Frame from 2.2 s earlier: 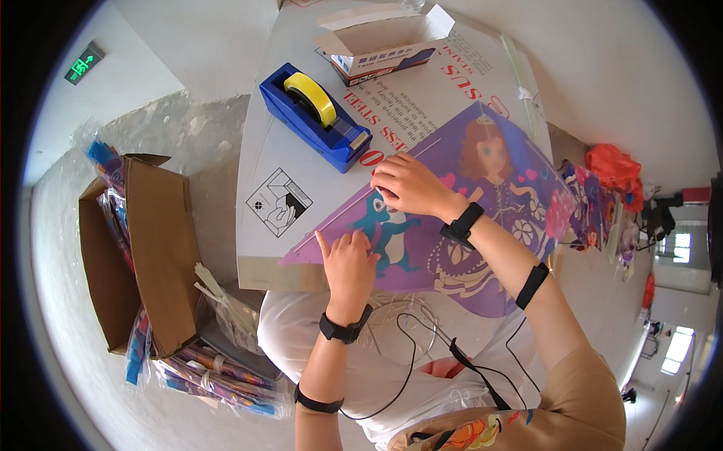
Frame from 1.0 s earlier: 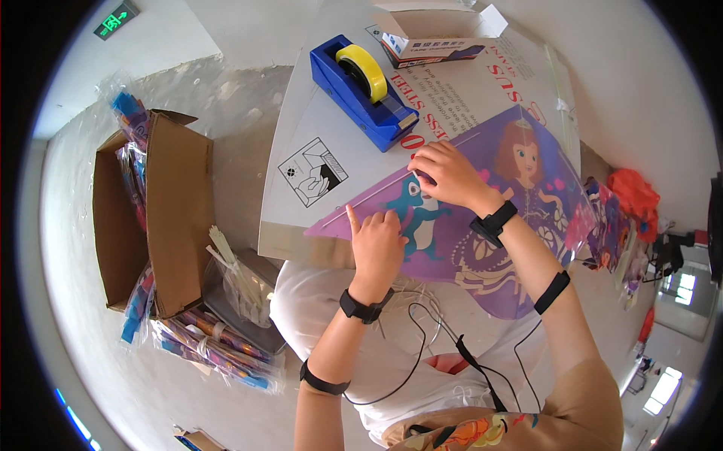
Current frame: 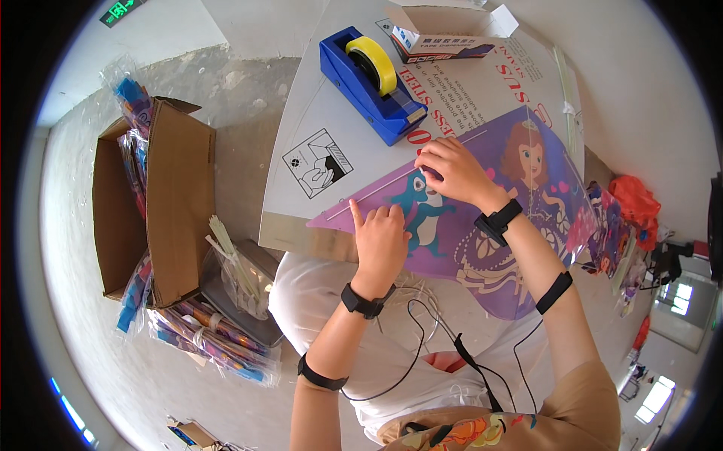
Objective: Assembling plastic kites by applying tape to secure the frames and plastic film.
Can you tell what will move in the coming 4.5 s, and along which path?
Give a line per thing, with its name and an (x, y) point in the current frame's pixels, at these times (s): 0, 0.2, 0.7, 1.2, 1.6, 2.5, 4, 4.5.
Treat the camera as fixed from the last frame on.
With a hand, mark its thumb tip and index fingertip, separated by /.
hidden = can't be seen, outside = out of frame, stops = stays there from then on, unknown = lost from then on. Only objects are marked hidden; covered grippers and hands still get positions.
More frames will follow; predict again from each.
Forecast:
long strip of clear tape: hidden hidden hidden hidden (402, 105) (439, 135) (473, 218) (497, 232)
left hand: (404, 233)/(399, 224) (404, 233)/(399, 223) (404, 233)/(399, 224) (413, 215)/(408, 207) (420, 153)/(420, 142) (411, 146)/(416, 125) (400, 107)/(396, 111) (316, 224)/(309, 217)

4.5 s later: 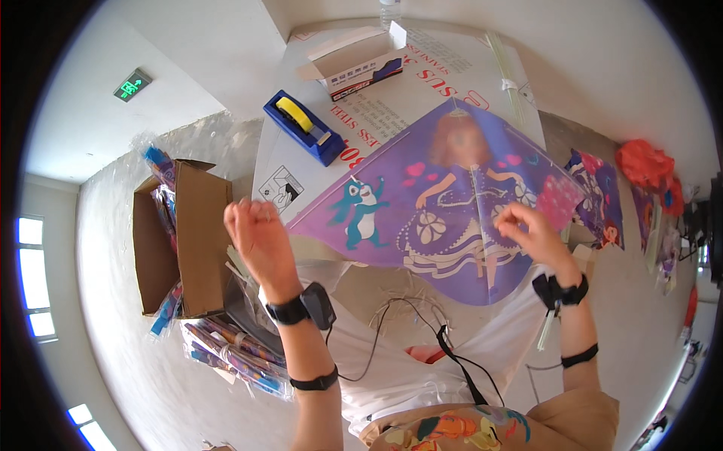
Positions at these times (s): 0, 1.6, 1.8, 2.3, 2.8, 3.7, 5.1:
long strip of clear tape: (375, 203) (345, 177) (348, 176) (349, 179) stops
left hand: (240, 213)/(235, 210) (272, 239)/(271, 238) (275, 238)/(276, 240) (280, 234)/(284, 240) (286, 234)/(288, 240) stops
right hand: (501, 227)/(503, 226) (429, 120)/(429, 121) (428, 122)/(429, 124) (427, 122)/(429, 123) (429, 125)/(433, 119) stops

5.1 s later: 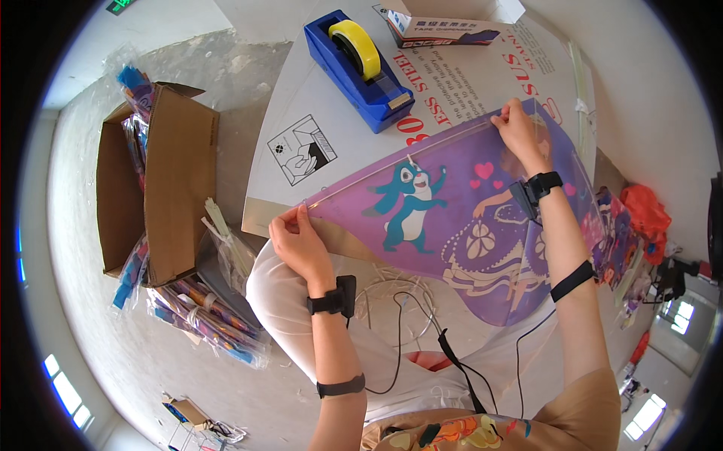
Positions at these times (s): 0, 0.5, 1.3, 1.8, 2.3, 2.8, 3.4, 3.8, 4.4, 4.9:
purple princess kite: (486, 211) (486, 211) (486, 211) (486, 211) (486, 211) (486, 211) (486, 211) (488, 208) (478, 208) (468, 207)
thin white kite rod: (402, 159) (402, 159) (402, 159) (402, 159) (402, 159) (402, 159) (402, 159) (396, 151) (395, 157) (388, 152)
left hand: (300, 206)/(298, 215) (300, 208)/(298, 216) (297, 218)/(284, 207) (428, 194)/(413, 156) (416, 204)/(392, 165) (354, 222)/(310, 202) (348, 223)/(304, 202) (284, 198)/(269, 193) (357, 235)/(344, 231) (404, 269)/(400, 268)
right hand: (494, 116)/(506, 112) (495, 118)/(504, 113) (502, 112)/(511, 107) (432, 136)/(419, 136) (432, 137)/(430, 132) (471, 127)/(471, 119) (482, 149)/(499, 121) (479, 263)/(490, 236) (444, 291)/(453, 266) (517, 294)/(519, 288)

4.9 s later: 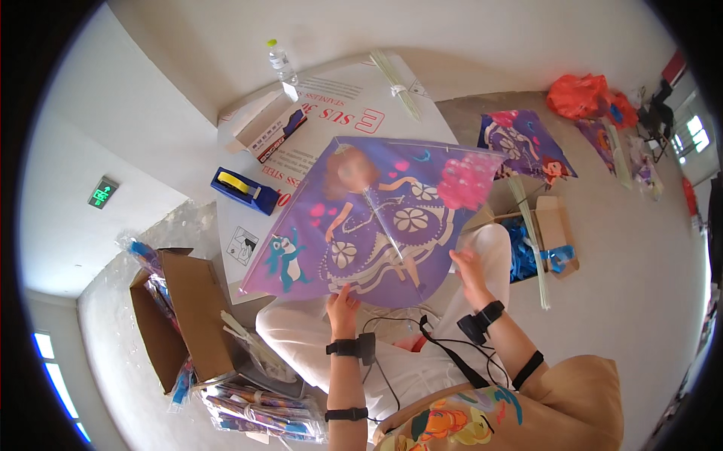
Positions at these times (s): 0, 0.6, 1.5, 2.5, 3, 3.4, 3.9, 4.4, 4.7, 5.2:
thin white kite rod: (282, 220) (288, 226) (287, 204) (293, 208) (237, 241) stops
long strip of clear tape: (282, 219) (287, 226) (284, 207) (297, 213) (291, 223) hidden hidden hidden hidden hidden
short piece of clear tape: hidden hidden hidden hidden hidden (272, 189) (274, 190) (281, 197) (290, 215) (296, 221)
left hand: (344, 284)/(345, 287) (332, 295)/(333, 295) (298, 276)/(272, 265) (314, 240)/(293, 228) (318, 239)/(297, 223) (294, 226)/(289, 217) (295, 208)/(287, 199) (293, 215)/(285, 203) (292, 225)/(285, 215) (297, 231)/(287, 216)
right hand: (454, 250)/(464, 246) (459, 241)/(456, 242) (445, 244)/(457, 221) (466, 238)/(469, 221) (303, 198)/(297, 182) (265, 187)/(273, 188) (270, 185)/(280, 188) (280, 192)/(285, 196) (289, 204)/(293, 210) (305, 216)/(307, 207)

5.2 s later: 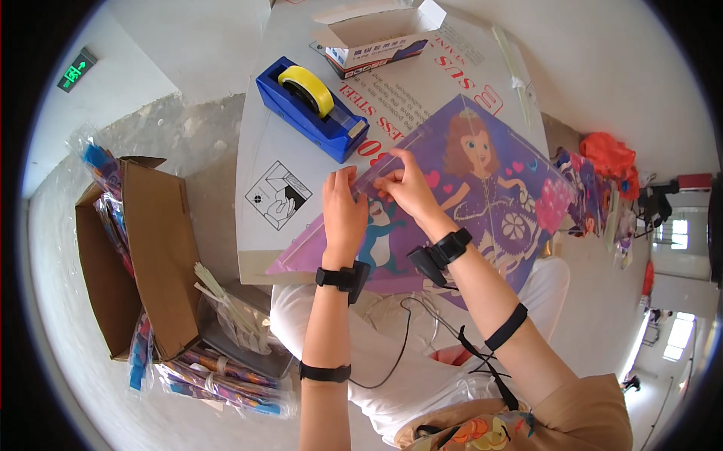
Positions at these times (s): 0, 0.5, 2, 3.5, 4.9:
short piece of clear tape: hidden hidden (352, 123) (342, 198) (342, 207)
left hand: (362, 194)/(356, 170) (362, 195)/(361, 171) (377, 191)/(369, 166) (317, 208)/(315, 198) (334, 205)/(323, 199)
right hand: (380, 178)/(384, 166) (376, 176)/(391, 166) (345, 112)/(355, 122) (371, 179)/(368, 176) (351, 211)/(361, 198)

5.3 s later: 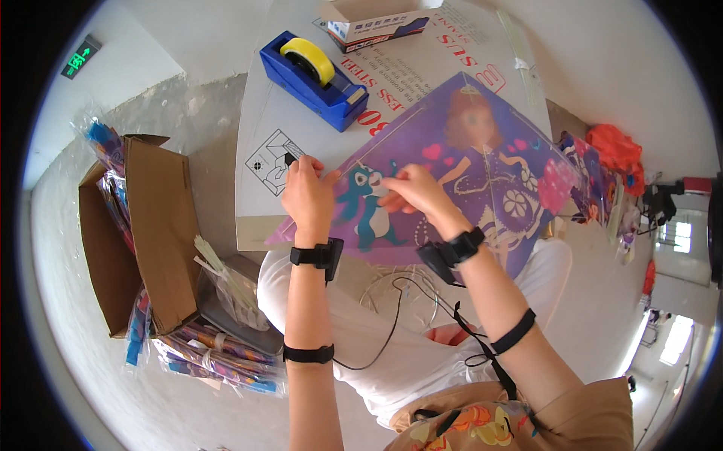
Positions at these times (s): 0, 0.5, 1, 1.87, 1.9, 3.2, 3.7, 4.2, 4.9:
purple princess kite: (447, 185) (484, 188) (508, 194) (505, 194) (508, 193) (460, 159) (456, 156) (476, 155) (465, 163)
blue tape dispenser with yellow roll: (314, 81) (314, 81) (314, 81) (314, 81) (314, 81) (314, 81) (308, 83) (304, 78) (298, 93)
thin white kite rod: (350, 169) (366, 139) (395, 134) (403, 138) (409, 137) (356, 120) (360, 117) (377, 111) (349, 99)
left hand: (335, 177)/(318, 172) (329, 181)/(314, 175) (370, 177)/(351, 143) (385, 215)/(372, 207) (396, 233)/(388, 232) (303, 134)/(278, 134) (303, 83)/(260, 105) (335, 99)/(296, 118) (269, 139)/(264, 142)
right hand: (382, 181)/(396, 184) (530, 251)/(536, 252) (497, 252)/(494, 248) (514, 242)/(506, 236) (516, 239)/(507, 234) (504, 208)/(503, 198) (498, 212)/(494, 210) (498, 217)/(493, 215) (469, 233)/(472, 222)

